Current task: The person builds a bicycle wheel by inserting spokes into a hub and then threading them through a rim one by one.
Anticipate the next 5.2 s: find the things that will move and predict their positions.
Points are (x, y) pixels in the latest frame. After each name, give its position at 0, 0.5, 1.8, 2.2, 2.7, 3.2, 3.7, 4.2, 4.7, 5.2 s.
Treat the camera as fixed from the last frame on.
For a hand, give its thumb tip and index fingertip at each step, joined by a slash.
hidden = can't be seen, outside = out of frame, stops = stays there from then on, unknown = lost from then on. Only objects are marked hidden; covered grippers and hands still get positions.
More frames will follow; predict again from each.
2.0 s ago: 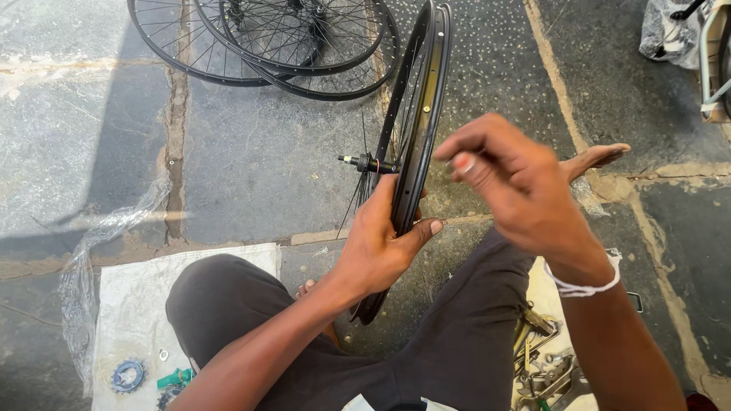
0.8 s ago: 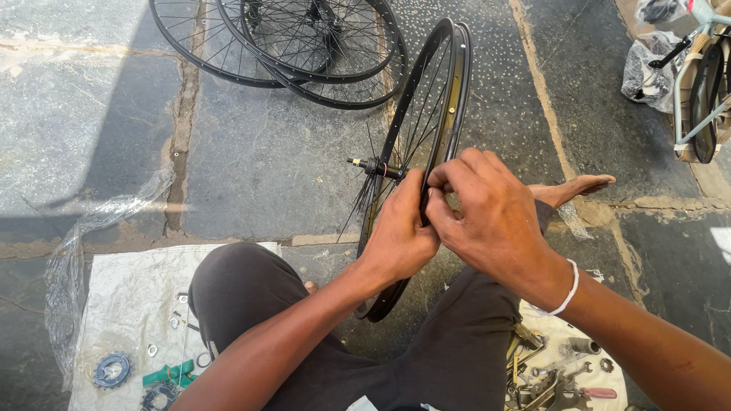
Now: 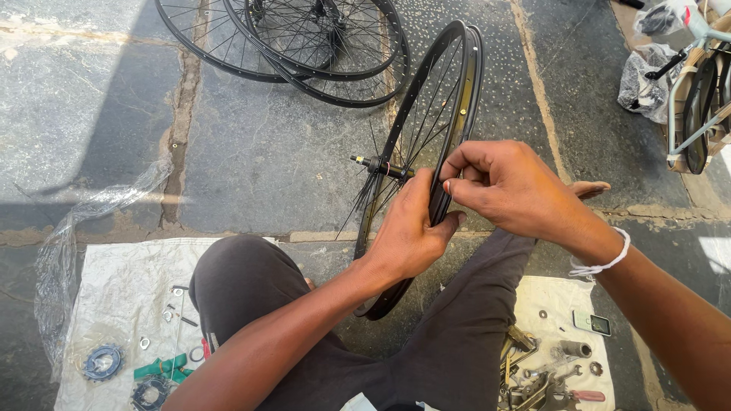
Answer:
black bicycle wheel with hub and loose spokes: (416, 170) (414, 173) (410, 167) (403, 164) (387, 161) (352, 187) (366, 196) (372, 191) (386, 180) (395, 179)
left hand: (459, 217)/(441, 191) (448, 217)/(436, 196) (380, 169)/(385, 145) (364, 172)/(367, 158) (306, 212)/(316, 231) (273, 238)/(266, 284) (293, 244)/(300, 254) (305, 244)/(311, 235) (323, 237)/(331, 232) (334, 226)/(342, 251)
right hand: (451, 186)/(450, 182) (439, 195)/(450, 186) (380, 183)/(361, 172) (383, 189)/(378, 169) (388, 192)/(390, 185) (393, 178)/(396, 168) (422, 152)/(425, 141) (436, 138)/(438, 128) (462, 100)/(469, 95) (473, 94)/(480, 86)

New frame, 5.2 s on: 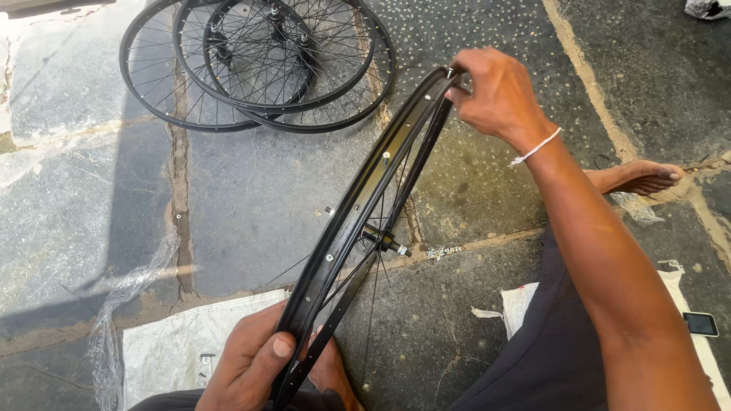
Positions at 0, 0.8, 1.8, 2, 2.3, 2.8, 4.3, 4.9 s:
black bicycle wheel with hub and loose spokes: (365, 232) (375, 235) (369, 240) (360, 242) (348, 238) (347, 234) (354, 196) (361, 204)
left hand: (283, 326)/(313, 335) (336, 309)/(344, 317) (352, 288)/(359, 299) (354, 275)/(363, 283) (355, 261)/(367, 261) (392, 268)/(377, 223) (328, 232)/(323, 232) (383, 108)/(377, 105)
right hand: (452, 93)/(458, 82) (459, 69)/(443, 57) (448, 97)/(424, 89) (434, 111)/(400, 84) (416, 151)/(399, 126) (353, 245)/(370, 233) (297, 155)/(323, 151) (318, 187)/(331, 175)

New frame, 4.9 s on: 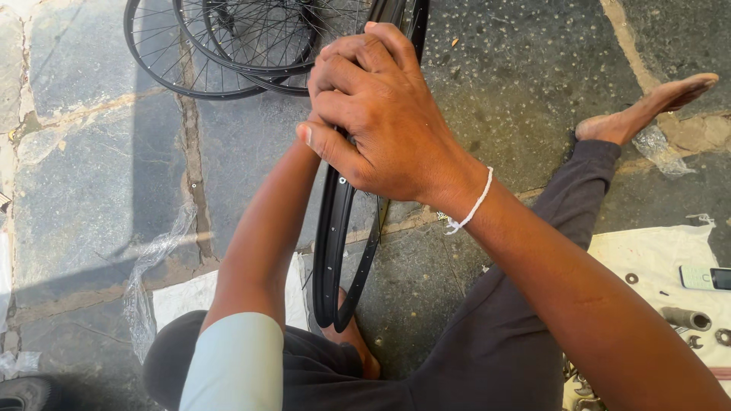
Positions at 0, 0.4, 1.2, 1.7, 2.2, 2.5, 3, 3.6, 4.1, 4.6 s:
black bicycle wheel with hub and loose spokes: (363, 160) (367, 144) (341, 159) (347, 160) (361, 170) (347, 179) (326, 205) (345, 210) (358, 219) (353, 209)
left hand: (386, 60)/(380, 59) (314, 164)/(347, 169) (366, 221)/(335, 206) (389, 230)/(359, 197) (406, 213)/(380, 192) (402, 216)/(381, 179) (280, 263)/(310, 262) (271, 345)/(277, 333) (266, 357)/(276, 340) (279, 348)/(282, 339)
right hand: (310, 133)/(324, 123) (313, 61)/(332, 62) (441, 218)/(445, 204) (451, 197)/(452, 191) (382, 184)/(365, 155) (368, 198)/(343, 150) (437, 139)/(440, 133) (400, 173)/(401, 168) (418, 148)/(418, 138) (435, 102)/(436, 88)

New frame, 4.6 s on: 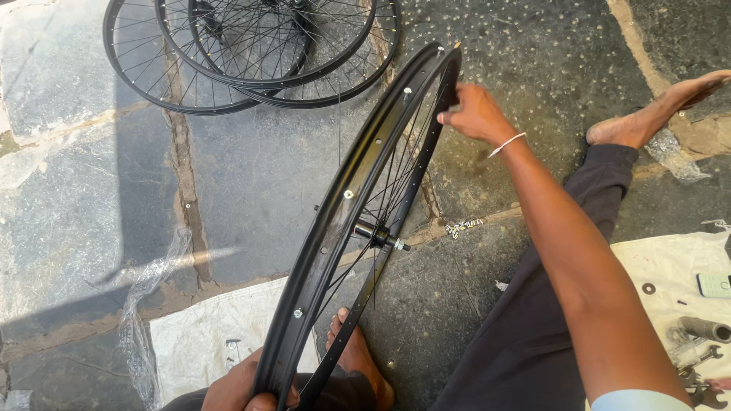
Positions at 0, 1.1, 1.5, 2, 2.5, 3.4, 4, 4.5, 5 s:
black bicycle wheel with hub and loose spokes: (359, 228) (365, 236) (352, 237) (355, 238) (371, 236) (370, 252) stops
left hand: (288, 377)/(289, 366) (285, 373)/(310, 365) (265, 380)/(295, 380) (293, 380)/(291, 368) (291, 386)/(319, 347) (280, 352)/(304, 325) (227, 344)/(247, 346) (227, 348)/(248, 344) (254, 369)/(241, 356)
right hand: (441, 112)/(441, 98) (430, 86)/(431, 71) (422, 123)/(416, 108) (417, 149)/(411, 131) (417, 151)/(413, 142) (327, 311)/(322, 311) (290, 303)/(305, 303) (290, 308)/(306, 305) (285, 312)/(299, 311)

